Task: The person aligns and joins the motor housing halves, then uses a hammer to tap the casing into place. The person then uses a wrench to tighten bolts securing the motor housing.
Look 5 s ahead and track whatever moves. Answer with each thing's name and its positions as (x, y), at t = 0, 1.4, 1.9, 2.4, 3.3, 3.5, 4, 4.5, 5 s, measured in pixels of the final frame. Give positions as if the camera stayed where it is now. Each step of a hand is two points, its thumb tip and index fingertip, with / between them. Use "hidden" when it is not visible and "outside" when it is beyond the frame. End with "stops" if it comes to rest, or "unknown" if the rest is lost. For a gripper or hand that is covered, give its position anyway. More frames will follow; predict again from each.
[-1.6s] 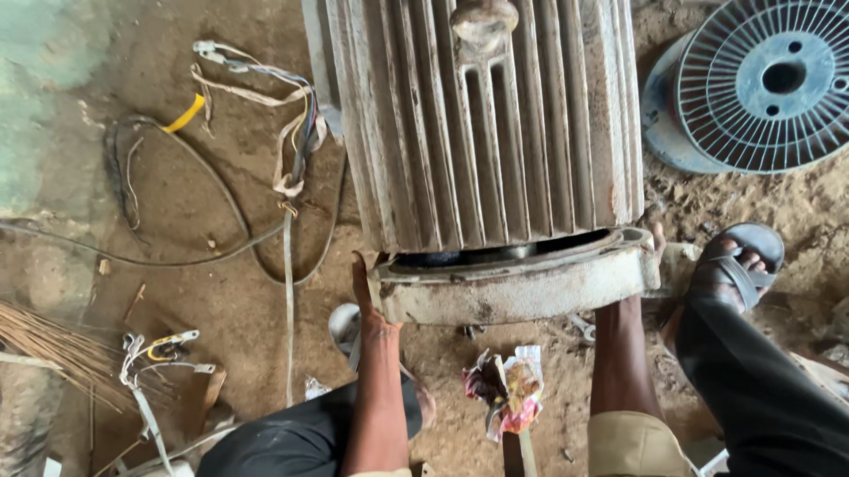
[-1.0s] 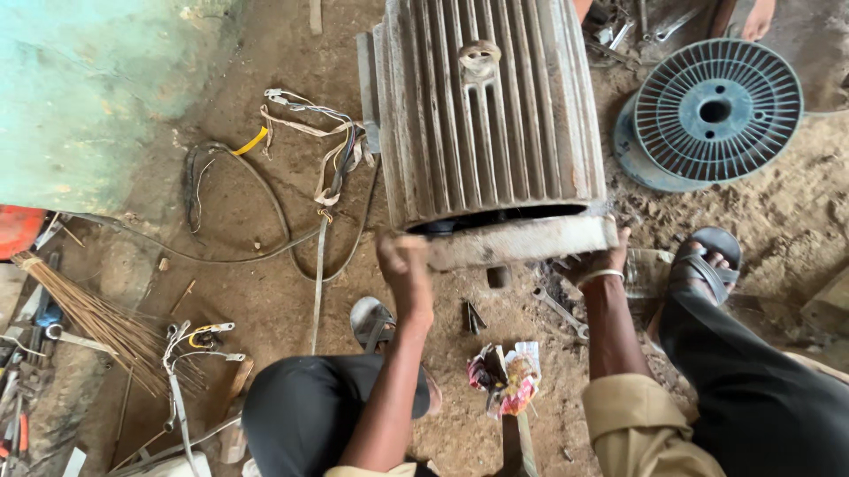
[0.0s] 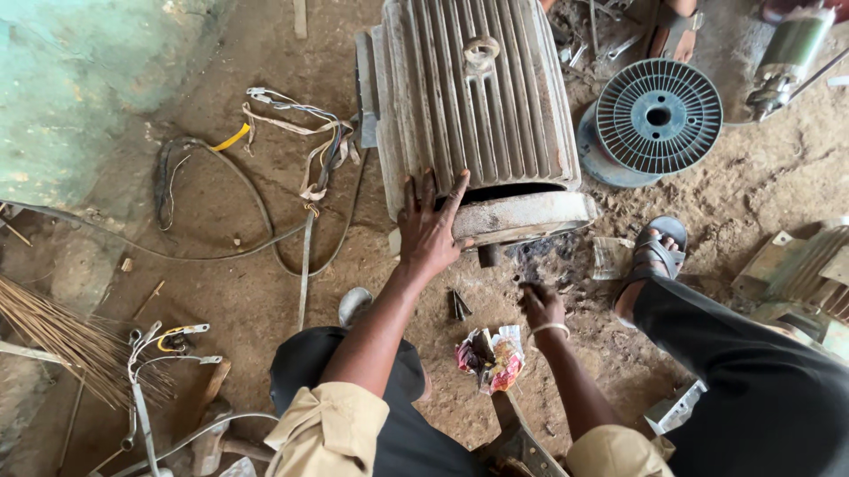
left hand: (474, 246)/(460, 172) (483, 244)/(464, 169) (470, 242)/(459, 170) (460, 238)/(445, 162) (469, 230)/(454, 153) (481, 224)/(467, 147) (489, 217)/(477, 141) (473, 237)/(458, 162) (438, 265)/(442, 181)
right hand: (521, 279)/(513, 275) (469, 285)/(467, 276) (628, 269)/(629, 232) outside outside outside outside (593, 303)/(593, 279) (540, 303)/(550, 298)

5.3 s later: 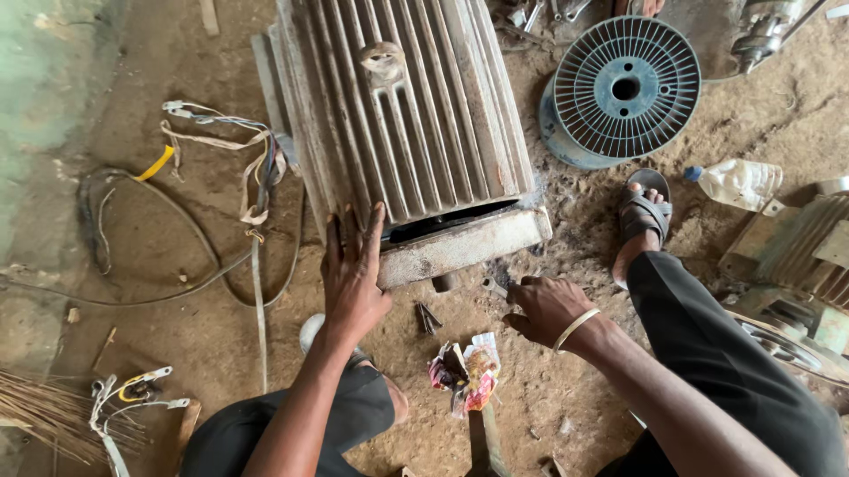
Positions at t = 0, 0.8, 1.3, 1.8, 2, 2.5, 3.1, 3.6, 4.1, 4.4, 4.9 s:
metal-handled hammer: hidden hidden hidden hidden hidden outside (653, 142) (656, 353) (588, 331) (552, 330) (517, 315)
left hand: (383, 289)/(373, 206) (394, 280)/(367, 201) (396, 279)/(369, 203) (399, 278)/(371, 202) (401, 276)/(373, 199) (382, 276)/(379, 203) (403, 272)/(382, 195) (413, 264)/(383, 187) (395, 264)/(382, 191) (392, 273)/(381, 196) (381, 276)/(377, 200)
right hand: (508, 317)/(522, 307) (677, 148)/(590, 137) (671, 152)/(585, 144) (631, 153)/(590, 141) (591, 107)/(598, 76) outside (647, 90)/(624, 66) (637, 328)/(631, 322) (556, 321)/(575, 327) (526, 348)/(527, 326) (493, 323)/(502, 307)

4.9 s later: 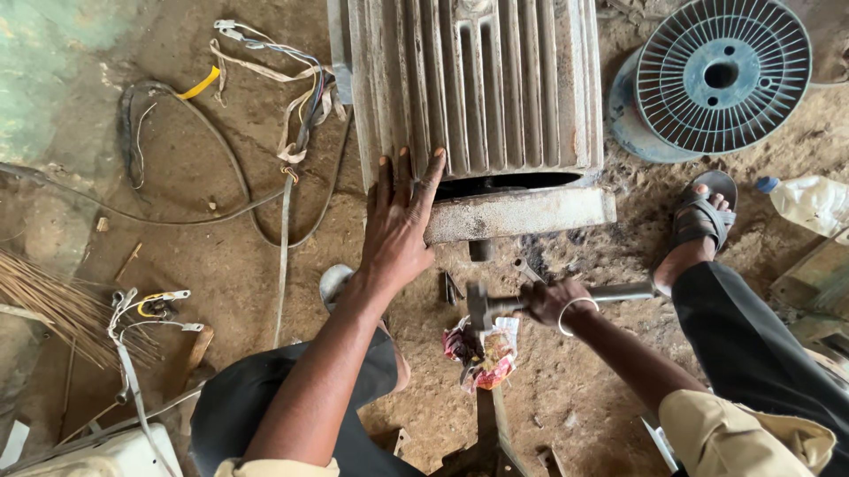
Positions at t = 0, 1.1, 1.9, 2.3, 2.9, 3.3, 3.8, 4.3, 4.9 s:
metal-handled hammer: (544, 301) (545, 275) (569, 283) (554, 297) (565, 279) (573, 278) (572, 318) (600, 343) (650, 428)
left hand: (418, 235)/(434, 150) (421, 243)/(435, 153) (431, 241)/(441, 151) (437, 235)/(445, 151) (440, 241)/(449, 150) (447, 238)/(446, 148) (447, 210)/(463, 131) (468, 171)/(473, 106) (486, 229)/(456, 113)
right hand: (517, 305)/(529, 291) (549, 280)/(536, 266) (550, 297)/(555, 288) (532, 302)/(541, 292) (536, 280)/(559, 274) (541, 276)/(565, 269) (541, 292)/(555, 314) (582, 304)/(580, 323) (631, 391)/(630, 407)

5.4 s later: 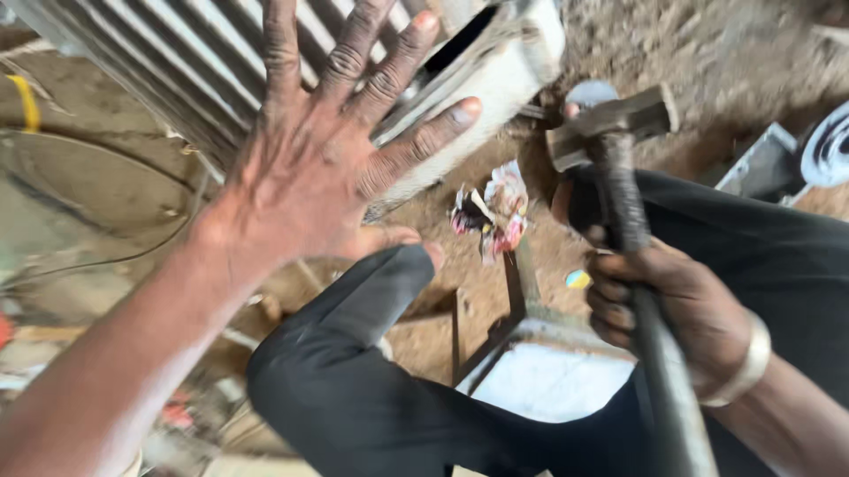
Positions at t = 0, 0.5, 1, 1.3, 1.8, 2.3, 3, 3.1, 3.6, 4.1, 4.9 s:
metal-handled hammer: (639, 265) (511, 275) (434, 318) (385, 291) (325, 184) (308, 190) (357, 256) (378, 301) (355, 288) (332, 253) (373, 274)
left hand: (418, 251)/(478, 100) (373, 229)/(417, 63) (379, 192)/(424, 32) (359, 178)/(405, 11) (351, 169)/outside (342, 152)/outside (346, 149)/(409, 9) (343, 148)/(406, 12) (346, 154)/(406, 20) (348, 152)/(404, 22) (344, 152)/(399, 22)
right hand: (609, 259)/(593, 239) (517, 253)/(496, 263) (432, 315)/(412, 317) (397, 288)/(372, 287) (334, 193)/(303, 195) (328, 213)/(297, 213) (355, 271)/(332, 260) (372, 302)/(351, 287) (349, 286)/(337, 276) (333, 261)/(306, 261) (376, 287)/(351, 277)

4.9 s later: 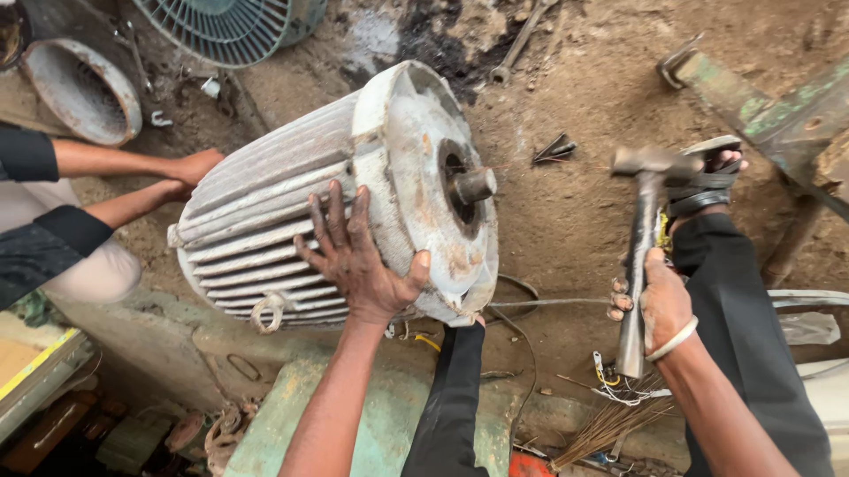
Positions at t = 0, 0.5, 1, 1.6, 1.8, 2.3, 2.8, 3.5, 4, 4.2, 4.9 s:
metal-handled hammer: (642, 245) (743, 279) (567, 320) (529, 316) (599, 272) (542, 166) (778, 53) (712, 86) (808, 58) (561, 132) (521, 166)
right hand: (659, 251)/(627, 267) (743, 316)/(696, 307) (545, 357)/(561, 359) (514, 355)/(531, 344) (577, 312)/(597, 310) (516, 202)/(525, 181) (666, 113)/(763, 21) (642, 130)/(729, 77) (724, 116)/(804, 42) (518, 187)/(556, 93) (499, 198)/(515, 148)

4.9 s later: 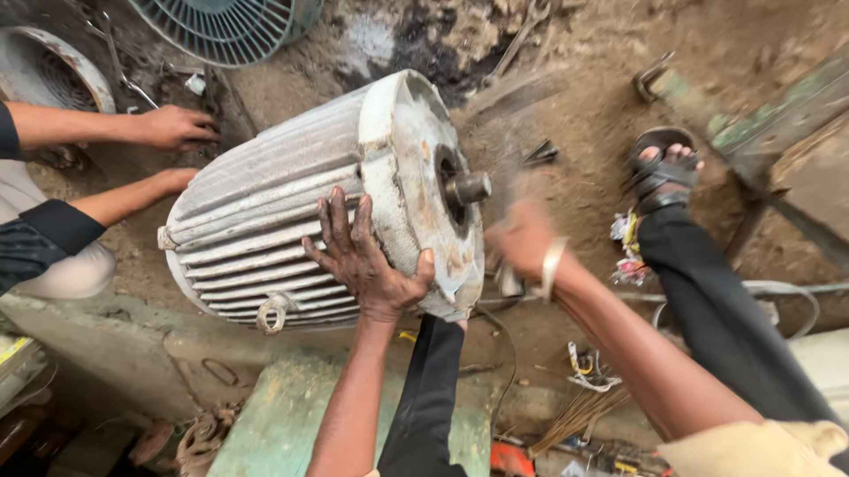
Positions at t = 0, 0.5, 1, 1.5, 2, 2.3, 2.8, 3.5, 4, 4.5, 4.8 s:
metal-handled hammer: (515, 172) (742, 66) (655, 94) (524, 151) (632, 117) (574, 122) (508, 175) (607, 251) (760, 406) (539, 324) (508, 313)
right hand: (494, 201)/(509, 155) (670, 107)/(752, 29) (644, 151)/(645, 121) (504, 202)/(515, 158) (569, 153)/(592, 127) (576, 189)/(588, 151) (498, 198)/(519, 144) (587, 266)/(598, 271) (729, 339)/(744, 335) (516, 352)/(530, 349) (498, 352)/(512, 341)

